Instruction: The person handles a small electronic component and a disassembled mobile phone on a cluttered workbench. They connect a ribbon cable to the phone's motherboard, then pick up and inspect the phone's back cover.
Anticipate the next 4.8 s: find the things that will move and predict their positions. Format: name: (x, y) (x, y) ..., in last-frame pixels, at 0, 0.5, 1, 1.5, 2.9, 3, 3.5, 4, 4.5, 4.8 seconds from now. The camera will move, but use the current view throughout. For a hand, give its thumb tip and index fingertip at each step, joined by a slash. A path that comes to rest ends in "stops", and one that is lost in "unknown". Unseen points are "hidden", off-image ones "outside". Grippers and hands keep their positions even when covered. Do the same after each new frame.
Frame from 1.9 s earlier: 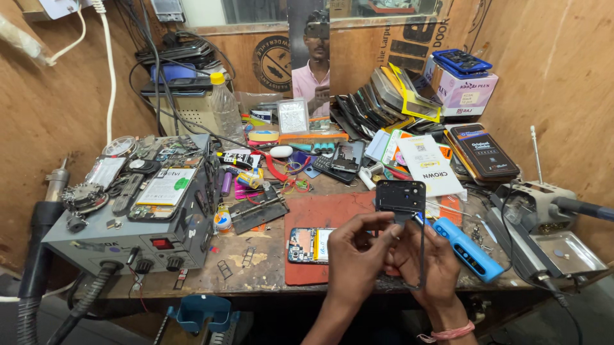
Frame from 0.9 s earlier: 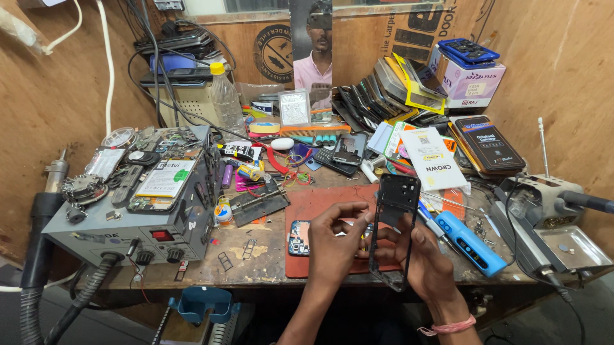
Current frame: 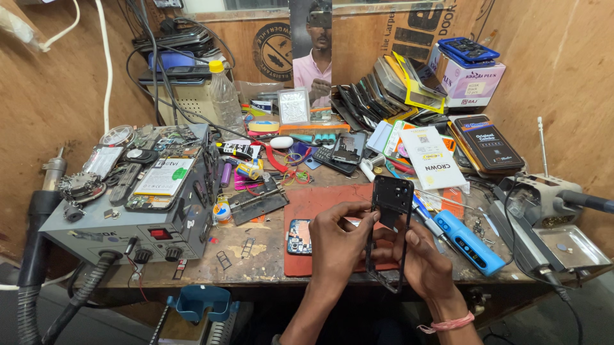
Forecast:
left hand: (375, 214)/(370, 205) (376, 213)/(372, 209) (377, 213)/(370, 212) (374, 213)/(370, 212) (373, 222)/(369, 217) (373, 220)/(368, 216) (374, 215)/(369, 211) (373, 220)/(369, 213) (375, 225)/(373, 212) (372, 224)/(367, 218)

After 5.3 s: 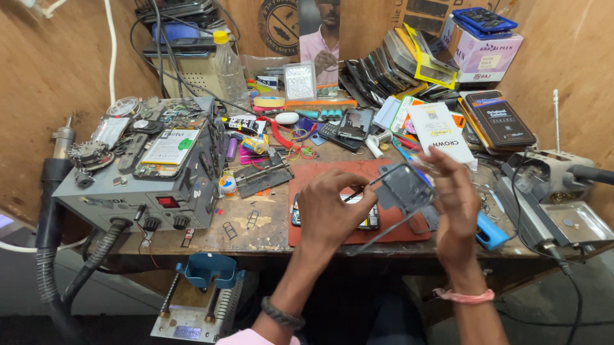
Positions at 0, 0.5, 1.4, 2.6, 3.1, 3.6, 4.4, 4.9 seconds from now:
black phone back frame: (386, 204) (368, 215) (367, 216) (376, 213) (380, 213) (393, 216) (371, 173) (370, 171)
left hand: (372, 186)/(365, 184) (366, 198)/(359, 191) (360, 203)/(360, 195) (364, 198)/(359, 195) (371, 195)/(364, 191) (377, 200)/(376, 204) (348, 174)/(351, 181) (343, 187)/(338, 181)
right hand: (442, 178)/(431, 150) (377, 197)/(377, 188) (378, 201)/(380, 194) (414, 172)/(386, 162) (408, 193)/(389, 177) (408, 170)/(385, 179) (382, 179)/(379, 173) (372, 186)/(371, 186)

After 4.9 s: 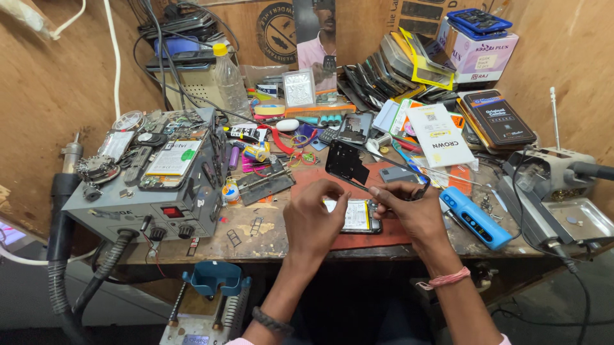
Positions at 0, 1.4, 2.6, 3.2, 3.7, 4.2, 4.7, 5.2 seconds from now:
black phone back frame: (372, 177) (369, 174) (355, 182) (316, 179) (323, 181) (333, 189) (345, 193) (348, 194)
left hand: (345, 193)/(340, 188) (334, 192)/(347, 184) (329, 192)/(335, 195) (289, 180)/(295, 185) (297, 182)/(301, 186) (310, 184)/(308, 187) (325, 189)/(320, 191) (329, 190)/(325, 193)
right hand: (375, 191)/(374, 191) (371, 192)/(370, 196) (353, 206)/(349, 206) (365, 152)/(363, 148) (355, 155)/(356, 153) (362, 147)/(366, 147) (360, 177)/(363, 172) (362, 180)/(363, 174)

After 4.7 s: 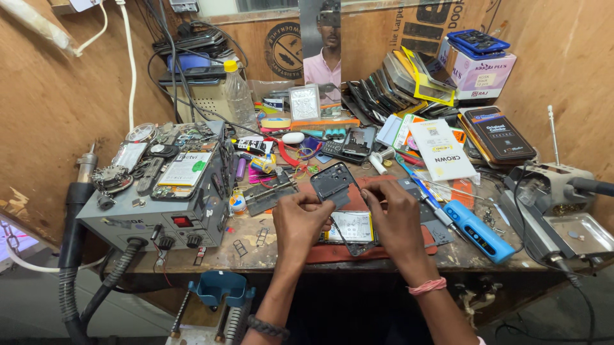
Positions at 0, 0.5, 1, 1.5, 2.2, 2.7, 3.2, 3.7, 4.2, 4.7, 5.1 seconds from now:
black phone back frame: (349, 207) (352, 208) (352, 205) (353, 206) (355, 208) (356, 209) (357, 208) (357, 209) (358, 209) (363, 207) (366, 207)
left hand: (329, 203)/(324, 205) (333, 204)/(330, 207) (334, 204)/(329, 204) (337, 204)/(331, 204) (339, 206)/(335, 208) (341, 206)/(337, 208) (342, 206)/(338, 207) (342, 206)/(337, 207) (343, 206)/(340, 209) (347, 205)/(343, 207) (350, 205)/(345, 206)
right hand: (363, 191)/(367, 186) (365, 195)/(366, 189) (368, 194)/(369, 187) (368, 194)/(372, 190) (367, 194)/(371, 196) (368, 196)/(371, 198) (369, 194)/(376, 195) (366, 196)/(373, 199) (372, 194)/(377, 195) (379, 194)/(383, 194) (384, 191)/(387, 193)

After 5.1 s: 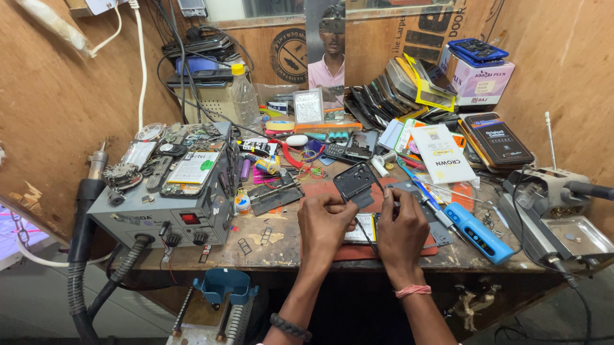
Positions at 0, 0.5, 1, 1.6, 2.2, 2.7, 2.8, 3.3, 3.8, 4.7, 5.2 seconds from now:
black phone back frame: (368, 207) (365, 206) (367, 207) (368, 206) (367, 205) (369, 206) (370, 206) (372, 206) (371, 206) (380, 192) (385, 194)
left hand: (353, 204)/(348, 206) (349, 205)/(344, 209) (354, 204)/(348, 207) (355, 204)/(351, 207) (351, 205)/(347, 208) (356, 204)/(350, 208) (357, 204)/(351, 208) (359, 204)/(353, 206) (354, 198)/(352, 200) (368, 190)/(359, 172) (365, 189)/(355, 167)
right hand: (387, 191)/(390, 193) (380, 197)/(384, 194) (378, 195)/(382, 195) (381, 192)/(385, 193) (383, 192)/(388, 188) (379, 193)/(385, 192) (380, 191)/(387, 190) (383, 190)/(383, 189) (377, 187)/(379, 186) (376, 194)/(370, 198) (377, 194)/(366, 194)

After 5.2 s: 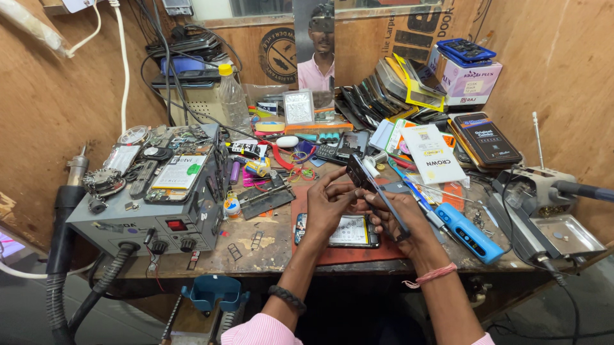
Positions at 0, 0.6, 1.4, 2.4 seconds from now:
black phone back frame: (378, 196) (364, 202) (366, 207) (359, 216)
left hand: (358, 191)/(347, 169) (353, 190)/(343, 173) (356, 196)/(349, 177) (360, 200)/(358, 182)
right hand: (371, 196)/(360, 197) (372, 197)/(363, 200) (368, 200)/(361, 199) (369, 209)/(364, 201)

